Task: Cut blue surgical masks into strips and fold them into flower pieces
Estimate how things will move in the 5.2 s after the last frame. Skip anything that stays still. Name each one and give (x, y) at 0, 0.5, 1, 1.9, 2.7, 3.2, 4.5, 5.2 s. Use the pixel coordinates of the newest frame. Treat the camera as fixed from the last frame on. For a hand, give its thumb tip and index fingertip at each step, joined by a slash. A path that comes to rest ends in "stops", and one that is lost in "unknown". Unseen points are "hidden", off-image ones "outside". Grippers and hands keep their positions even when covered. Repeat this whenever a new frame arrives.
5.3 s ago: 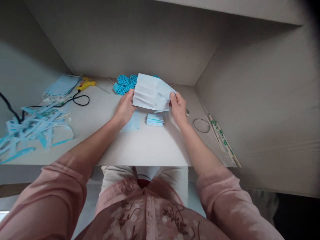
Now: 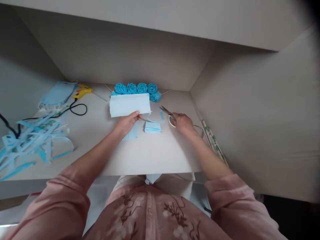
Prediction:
white-handled scissors: (170, 116) (171, 134) (148, 130) (150, 124) (151, 125) (151, 125) (152, 124) (154, 124)
left hand: (140, 111)/(139, 110) (139, 109)/(138, 111) (138, 106)/(135, 111) (140, 110)/(139, 115) (141, 111)/(138, 115) (140, 111)/(137, 114) (143, 114)/(141, 120) (145, 115)/(141, 122)
right hand: (173, 119)/(173, 115) (174, 134)/(162, 129) (145, 129)/(143, 129) (146, 122)/(145, 120) (147, 123)/(146, 120) (148, 125)/(145, 120) (150, 124)/(146, 121) (150, 123)/(148, 121)

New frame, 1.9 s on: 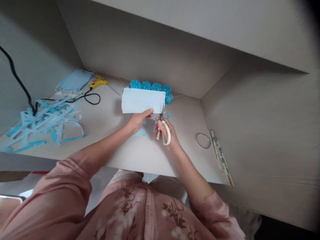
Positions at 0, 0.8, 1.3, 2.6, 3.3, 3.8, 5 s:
light blue pleated surgical mask: (143, 101) (143, 102) (142, 103) (145, 105) (146, 107) (145, 107) (151, 109)
white-handled scissors: (162, 124) (164, 125) (163, 125) (164, 125) (167, 125) (167, 125) (171, 126)
left hand: (154, 109)/(151, 113) (155, 110)/(150, 113) (154, 110)/(150, 112) (156, 113)/(152, 119) (157, 114)/(152, 121) (155, 111)/(154, 117) (153, 110)/(156, 117)
right hand: (158, 121)/(156, 120) (159, 123)/(156, 120) (160, 124)/(156, 120) (161, 124)/(156, 121) (162, 124)/(158, 121) (162, 124)/(158, 122) (166, 123)/(163, 127)

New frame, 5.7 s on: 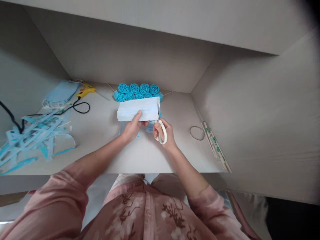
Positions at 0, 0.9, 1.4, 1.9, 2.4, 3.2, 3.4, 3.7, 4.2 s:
light blue pleated surgical mask: (138, 109) (139, 111) (140, 111) (139, 111) (139, 111) (138, 111) (132, 108) (126, 106) (136, 111)
white-handled scissors: (160, 123) (161, 124) (161, 124) (161, 124) (161, 124) (160, 124) (156, 125) (159, 143) (184, 135)
left hand: (141, 110)/(145, 116) (142, 111)/(145, 115) (143, 111)/(146, 115) (143, 111)/(146, 115) (143, 111)/(145, 115) (143, 112)/(144, 114) (136, 106)/(141, 110) (131, 104)/(135, 104) (143, 115)/(142, 108)
right hand: (154, 123)/(155, 128) (156, 122)/(155, 124) (156, 121)/(155, 124) (156, 122)/(156, 127) (155, 122)/(156, 127) (154, 122)/(155, 127) (153, 122)/(149, 122) (153, 149)/(153, 136) (183, 134)/(182, 128)

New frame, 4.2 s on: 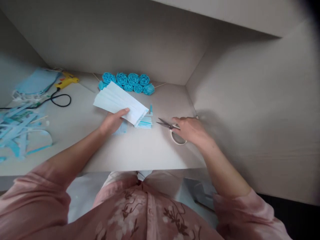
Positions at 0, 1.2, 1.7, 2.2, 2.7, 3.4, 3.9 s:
light blue pleated surgical mask: (120, 104) (124, 102) (133, 95) (134, 94) (136, 104) (136, 100) (131, 98)
left hand: (128, 108)/(128, 100) (129, 110)/(128, 103) (133, 111)/(131, 100) (134, 110)/(131, 108) (127, 110)/(128, 104) (131, 106)/(133, 109) (123, 99)/(126, 100)
right hand: (173, 128)/(172, 122) (138, 118)/(135, 115) (141, 112)/(148, 117) (145, 108)/(150, 115) (146, 107)/(147, 109) (145, 107)/(152, 114) (143, 104)/(151, 111)

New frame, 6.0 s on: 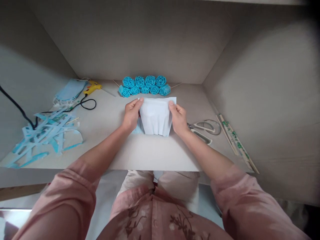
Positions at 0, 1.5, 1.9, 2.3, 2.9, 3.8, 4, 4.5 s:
light blue pleated surgical mask: (157, 116) (159, 102) (160, 102) (157, 102) (156, 107) (154, 107) (153, 107) (142, 100)
left hand: (144, 98)/(143, 107) (146, 98)/(149, 108) (152, 105)/(150, 111) (146, 100)/(146, 106) (157, 110)/(150, 99) (155, 106)/(151, 104) (154, 106)/(154, 108) (147, 100)/(145, 97)
right hand: (169, 102)/(172, 113) (175, 98)/(177, 109) (174, 99)/(174, 109) (168, 102)/(169, 107) (163, 105)/(164, 107) (158, 112)/(158, 106) (157, 113)/(156, 105) (158, 110)/(154, 104)

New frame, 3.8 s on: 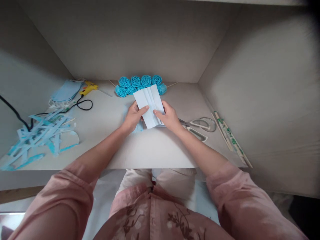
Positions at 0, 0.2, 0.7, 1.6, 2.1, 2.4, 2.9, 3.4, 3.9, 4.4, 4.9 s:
light blue pleated surgical mask: (150, 106) (149, 106) (138, 100) (132, 97) (133, 98) (134, 99) (128, 95) (131, 95) stops
white-handled scissors: (194, 127) (194, 127) (194, 127) (194, 127) (193, 128) (198, 119) (164, 120) (158, 120) (155, 116) (156, 118) (156, 119)
left hand: (151, 105)/(147, 104) (150, 105)/(150, 108) (142, 100)/(141, 97) (140, 100)/(139, 98) (142, 101)/(140, 97) (141, 99)/(139, 96) (138, 99)/(135, 94) (142, 99)/(139, 96) (142, 100)/(142, 97) (146, 104)/(144, 102) (148, 105)/(144, 102)
right hand: (154, 111)/(154, 105) (153, 112)/(152, 104) (154, 109)/(150, 103) (176, 114)/(174, 109) (198, 131)/(192, 120) (189, 120)/(186, 112) (168, 115)/(159, 117) (158, 118)/(155, 121) (156, 116)/(152, 117) (156, 120)/(152, 119) (156, 120)/(152, 119)

